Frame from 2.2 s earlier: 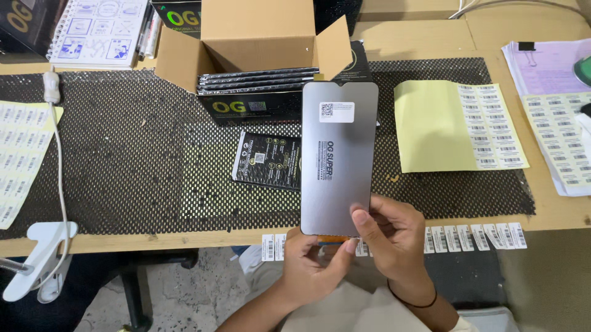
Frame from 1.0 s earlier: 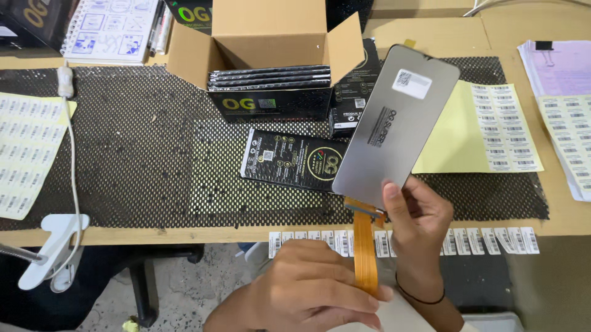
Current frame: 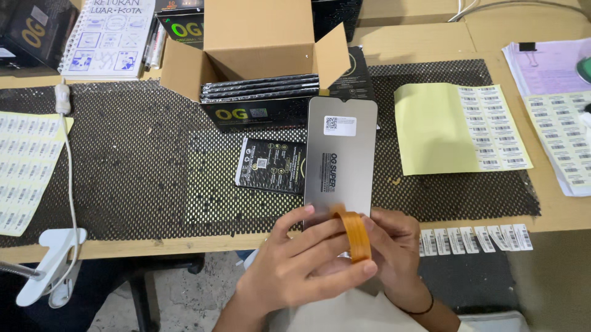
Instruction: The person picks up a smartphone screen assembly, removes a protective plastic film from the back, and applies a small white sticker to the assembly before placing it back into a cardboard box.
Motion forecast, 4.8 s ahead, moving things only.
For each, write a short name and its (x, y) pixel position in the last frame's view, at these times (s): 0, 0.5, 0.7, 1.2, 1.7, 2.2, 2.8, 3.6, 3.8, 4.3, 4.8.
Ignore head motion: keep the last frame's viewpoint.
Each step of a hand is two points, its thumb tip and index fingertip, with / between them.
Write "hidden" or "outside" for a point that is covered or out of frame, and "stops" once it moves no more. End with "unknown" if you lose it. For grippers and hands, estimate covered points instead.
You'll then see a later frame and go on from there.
phone screen assembly with orange flex cable: (340, 173) (347, 189) (346, 189) (318, 239) (327, 233) (339, 238) (313, 239) (358, 210) (379, 219) (381, 223) (333, 186)
clear printed protective film: hidden hidden hidden hidden hidden hidden (313, 240) (358, 210) (379, 219) (381, 223) (336, 233)
left hand: (358, 262)/(372, 273) (349, 276)/(356, 279) (353, 274)/(355, 280) (356, 290)/(350, 278) (352, 278)/(356, 272) (362, 300)/(363, 300) (252, 269)/(246, 264) (325, 251)/(306, 206) (350, 272)/(338, 214) (355, 275)/(356, 238) (334, 240)/(329, 223)
right hand: (366, 223)/(376, 254) (376, 248)/(384, 279) (375, 247)/(384, 277) (358, 245)/(361, 278) (364, 244)/(362, 275) (379, 270)/(368, 283) (385, 228)/(385, 208) (433, 199)/(431, 201) (451, 196)/(459, 200) (436, 204)/(442, 217) (356, 279)/(368, 280)

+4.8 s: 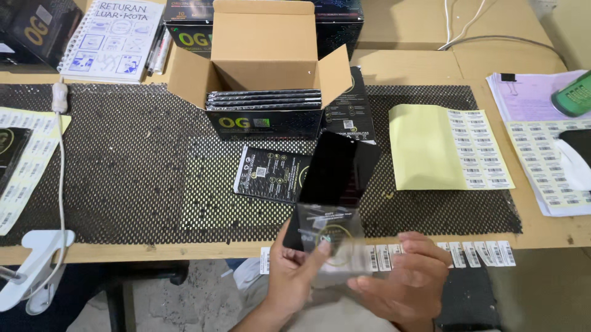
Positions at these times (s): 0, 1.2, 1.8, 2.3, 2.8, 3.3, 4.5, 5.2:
phone screen assembly with orange flex cable: (331, 196) (333, 189) (322, 172) (371, 230) (365, 235) (372, 224) (349, 198) (359, 192)
clear printed protective film: (334, 242) (362, 266) (350, 235) (380, 232) (375, 225) (383, 229) (349, 198) (359, 192)
left hand: (330, 249)/(325, 232) (313, 256)/(297, 204) (303, 243)/(287, 187) (335, 256)/(352, 206) (327, 217)/(350, 207) (329, 229)/(350, 216) (303, 221)/(322, 206) (310, 226)/(327, 203)
right hand: (353, 287)/(365, 288) (429, 274)/(432, 267) (414, 216)/(419, 213) (447, 207)/(447, 212) (449, 207)/(444, 212) (452, 212)/(446, 215) (458, 193)/(457, 198) (341, 233)/(328, 225)

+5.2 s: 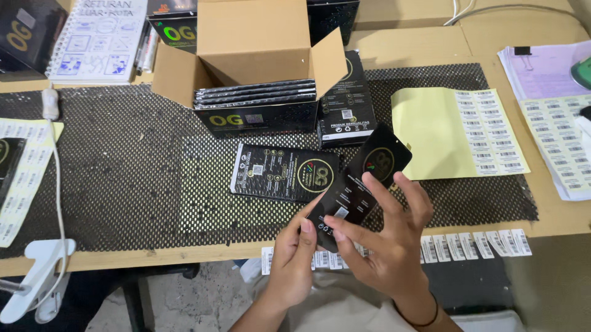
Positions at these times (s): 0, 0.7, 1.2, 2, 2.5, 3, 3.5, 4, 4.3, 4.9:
phone screen assembly with orange flex cable: (359, 188) (354, 215) (353, 198) (346, 180) (349, 186) (364, 191) (359, 194) (363, 192) (375, 216) (382, 226)
clear printed protective film: (359, 188) (354, 215) (353, 198) (346, 180) (349, 186) (364, 191) (359, 194) (363, 192) (375, 216) (382, 226)
left hand: (309, 227)/(327, 199) (303, 249)/(328, 225) (291, 239)/(314, 210) (294, 243)/(314, 218) (289, 236)/(313, 220) (308, 242)/(327, 222) (300, 239)/(324, 225) (297, 231)/(320, 219) (310, 233)/(330, 213) (325, 238)/(339, 240)
right hand: (342, 232)/(328, 225) (414, 193)/(406, 182) (405, 220)/(413, 181) (322, 243)/(329, 217) (347, 237)/(335, 239) (330, 239)/(335, 228) (332, 257)/(335, 232) (332, 259)/(331, 226) (405, 224)/(421, 238) (415, 242)/(440, 214)

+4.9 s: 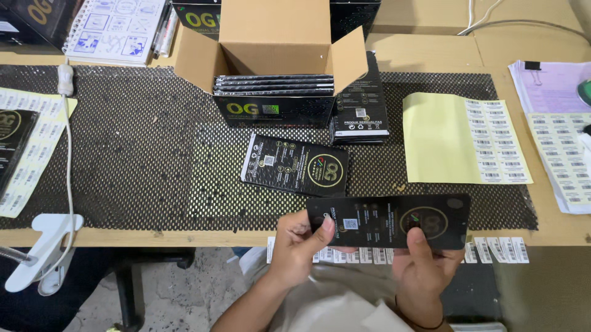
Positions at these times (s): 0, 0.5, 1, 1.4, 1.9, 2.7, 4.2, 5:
phone screen assembly with orange flex cable: (389, 221) (395, 214) (391, 214) (388, 222) (372, 227) (331, 277) (373, 227) (345, 236)
clear printed protective film: (389, 221) (395, 214) (391, 214) (388, 222) (372, 227) (331, 277) hidden hidden
small white barcode sticker: (520, 250) (520, 250) (520, 250) (520, 250) (520, 250) (520, 250) (509, 250) (527, 275)
left hand: (335, 227)/(347, 231) (306, 217)/(319, 233) (328, 227)/(340, 248) (366, 270)/(331, 217) (369, 271)/(322, 214) (332, 228)/(311, 255) (388, 275)/(362, 225) (353, 274)/(346, 239)
right hand: (418, 240)/(445, 214) (427, 234)/(439, 225) (418, 233)/(428, 246) (414, 234)/(413, 256) (385, 236)/(379, 256) (340, 266)/(355, 278) (498, 260)/(511, 246) (513, 283)/(524, 284)

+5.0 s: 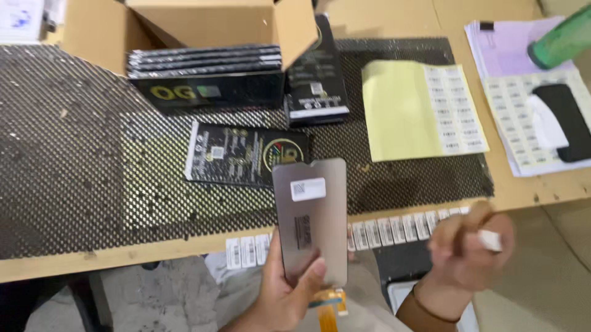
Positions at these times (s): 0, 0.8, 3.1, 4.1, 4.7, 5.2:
phone screen assembly with orange flex cable: (312, 224) (313, 229) (423, 206) (450, 232) (425, 217) (335, 192)
black OG packaging sleeve: (248, 155) (248, 155) (261, 173) (275, 203) (269, 193) (269, 182)
small white barcode sticker: (490, 241) (313, 223) (446, 206) hidden (438, 224) (342, 190)
left hand: (323, 265)/(314, 225) (306, 270)/(310, 238) (277, 215)/(243, 149) (270, 224)/(252, 183) (278, 220)/(248, 183) (284, 203)/(242, 179)
right hand: (477, 250)/(488, 250) (302, 231)/(317, 206) (455, 220)/(518, 215) (478, 260)/(535, 258) (467, 260)/(513, 252) (352, 215)/(407, 204)

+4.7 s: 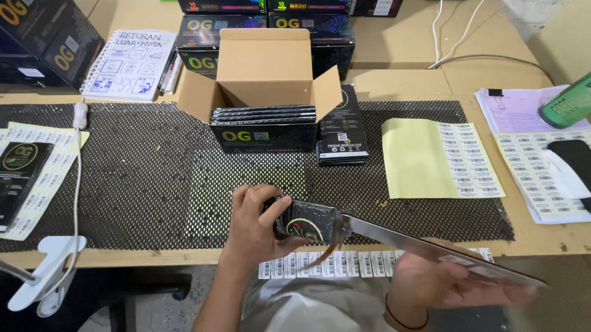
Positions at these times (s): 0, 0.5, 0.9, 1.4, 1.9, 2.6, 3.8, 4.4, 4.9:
phone screen assembly with orange flex cable: (441, 252) (357, 221) hidden hidden hidden hidden hidden hidden hidden
black OG packaging sleeve: (303, 221) (301, 214) (308, 215) (283, 102) (269, 112) hidden hidden hidden hidden
small white barcode sticker: (456, 261) (363, 220) hidden hidden hidden hidden hidden hidden hidden
yellow barcode label sheet: (440, 160) (440, 160) (440, 160) (440, 160) (440, 160) (442, 157) (455, 161) stops
black OG packaging sleeve: hidden hidden hidden hidden hidden hidden (358, 276) (354, 258) (358, 221)
left hand: (309, 243)/(288, 207) (315, 233)/(283, 204) (305, 263)/(283, 187) (277, 124)/(260, 122) (303, 129)/(290, 97) (250, 226)/(253, 206) (350, 312)/(356, 280) (366, 289)/(386, 280) (324, 261)/(371, 238)
right hand: (475, 284)/(538, 296) (371, 241)/(419, 232) (335, 247)/(346, 229) (357, 245)/(380, 209) (318, 266)/(309, 251) (377, 169)/(389, 143) (378, 311)/(396, 283) (416, 263)/(396, 257) (428, 219)/(419, 213)

